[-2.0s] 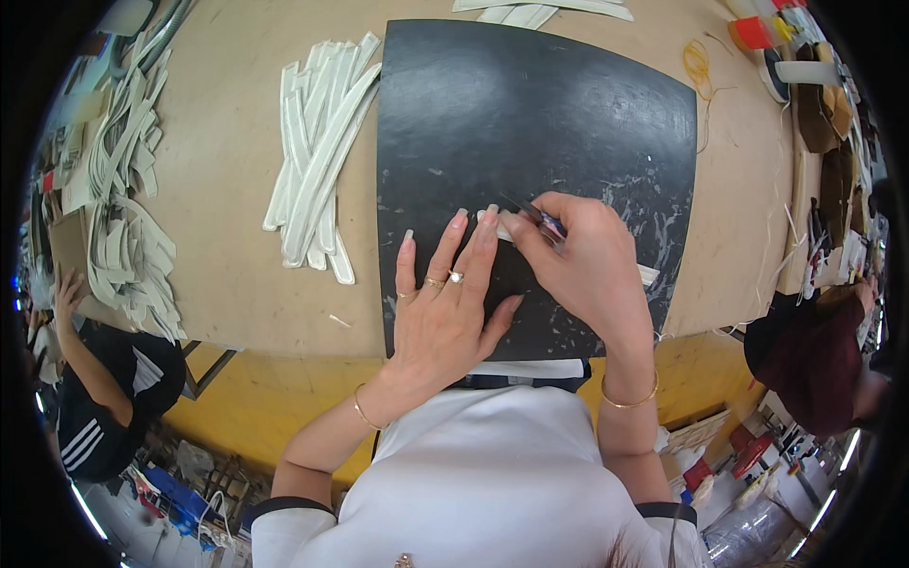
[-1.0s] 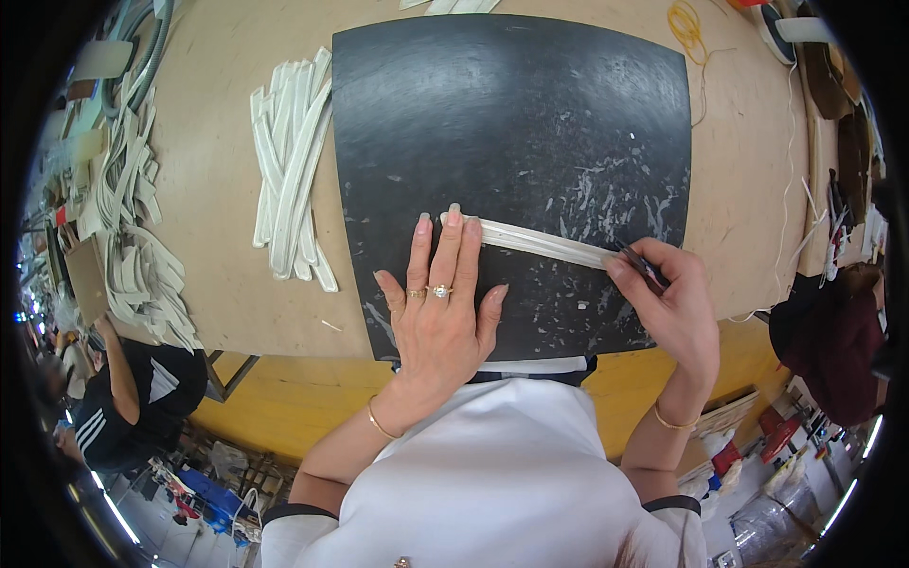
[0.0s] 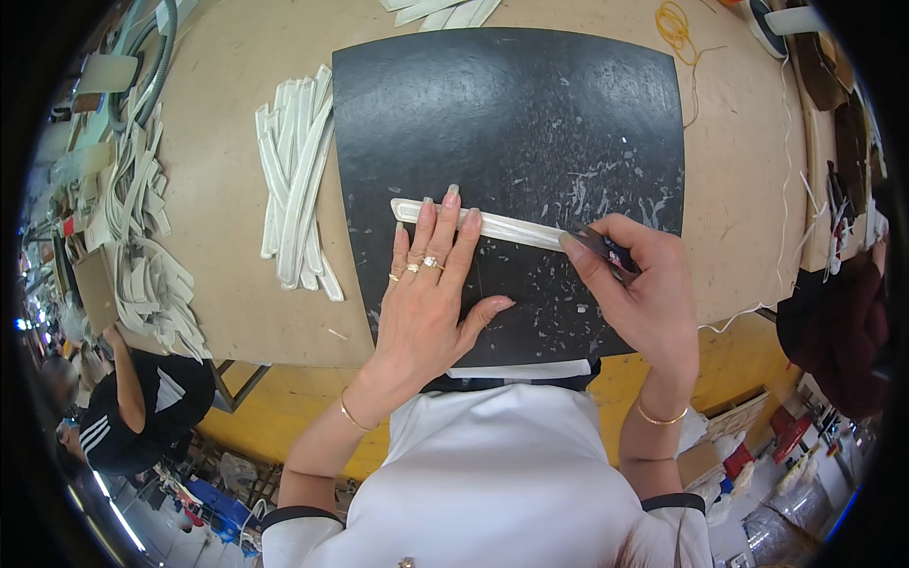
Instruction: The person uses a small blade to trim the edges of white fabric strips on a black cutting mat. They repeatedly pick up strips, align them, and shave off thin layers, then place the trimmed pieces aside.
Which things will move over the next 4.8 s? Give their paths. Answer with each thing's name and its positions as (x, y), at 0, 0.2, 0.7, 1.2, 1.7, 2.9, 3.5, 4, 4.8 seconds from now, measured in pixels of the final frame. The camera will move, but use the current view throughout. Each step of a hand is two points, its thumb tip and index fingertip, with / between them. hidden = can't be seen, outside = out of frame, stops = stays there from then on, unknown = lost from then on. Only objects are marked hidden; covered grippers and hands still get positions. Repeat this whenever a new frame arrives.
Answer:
white fabric strip: (500, 227) (501, 229) (500, 230) (503, 235) (503, 234) (475, 246) (479, 238) stops
small dark thread snips: (608, 251) (626, 247) (625, 254) (640, 240) (638, 239) (639, 238) (639, 210) (631, 207) (626, 219)
left hand: (507, 304)/(473, 213) (513, 309)/(479, 214) (543, 322)/(529, 231) (550, 319)/(524, 225) (574, 323)/(563, 232) (546, 333)/(522, 230) (555, 328)/(519, 221) (562, 308)/(521, 220) (585, 317)/(554, 218)
right hand: (574, 241)/(587, 255) (591, 245)/(604, 253) (601, 251)/(611, 259) (610, 242)/(623, 245) (612, 237)/(626, 238) (615, 240)/(625, 238) (610, 212)/(626, 208) (606, 205)/(623, 202) (609, 217)/(619, 208)

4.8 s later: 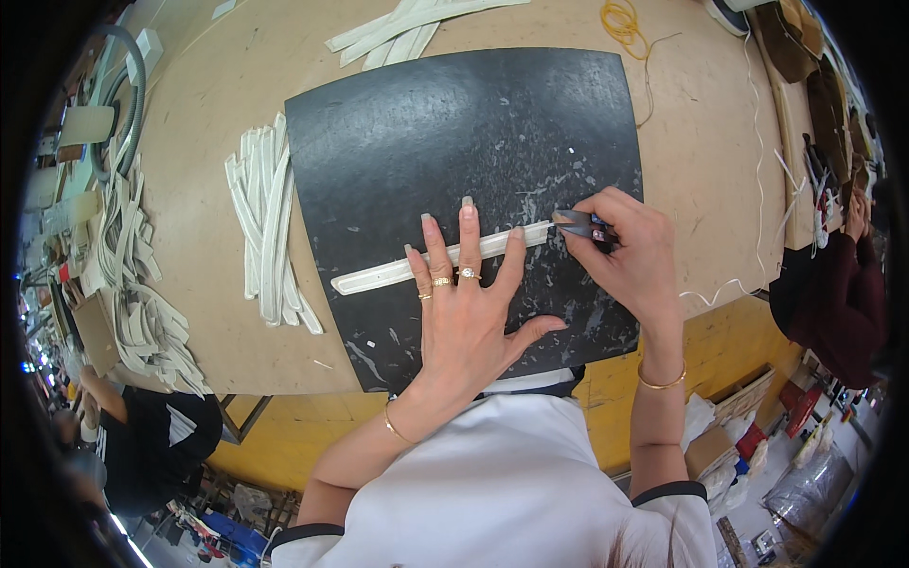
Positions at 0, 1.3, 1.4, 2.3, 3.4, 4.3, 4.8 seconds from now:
small dark thread snips: (587, 227) (558, 247) (556, 245) (574, 262) (590, 219) (652, 211) (515, 272)
long thin white cord: (758, 258) (744, 259) (744, 259) (744, 259) (743, 258) (735, 238) (735, 238)
left hand: (557, 327)/(515, 234) (518, 291)/(525, 234) (520, 290)/(526, 232) unknown
right hand: (570, 227)/(578, 217) (554, 272)/(567, 233) (552, 269)/(566, 230) (570, 276)/(585, 239) (588, 228)/(597, 203) (645, 213)/(661, 194) (505, 262)/(516, 262)

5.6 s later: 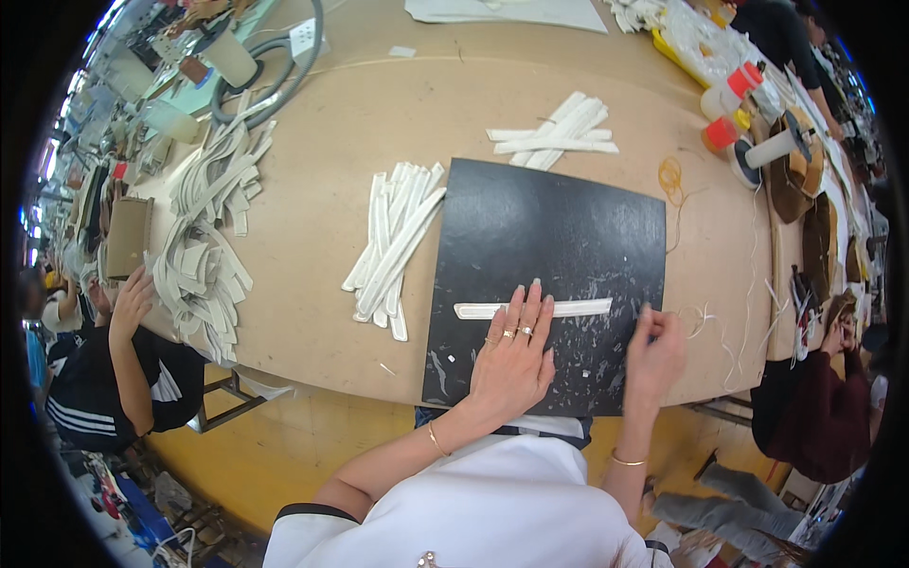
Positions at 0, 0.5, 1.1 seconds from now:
white fabric strip: (535, 308) (549, 358) (538, 407)
small dark thread snips: (646, 321) (564, 313) (570, 262)
left hand: (547, 355)/(547, 301) (567, 402)/(588, 364) (536, 419)/(554, 403)
right hand: (644, 309)/(646, 321) (564, 320)/(566, 312) (567, 264)/(575, 260)

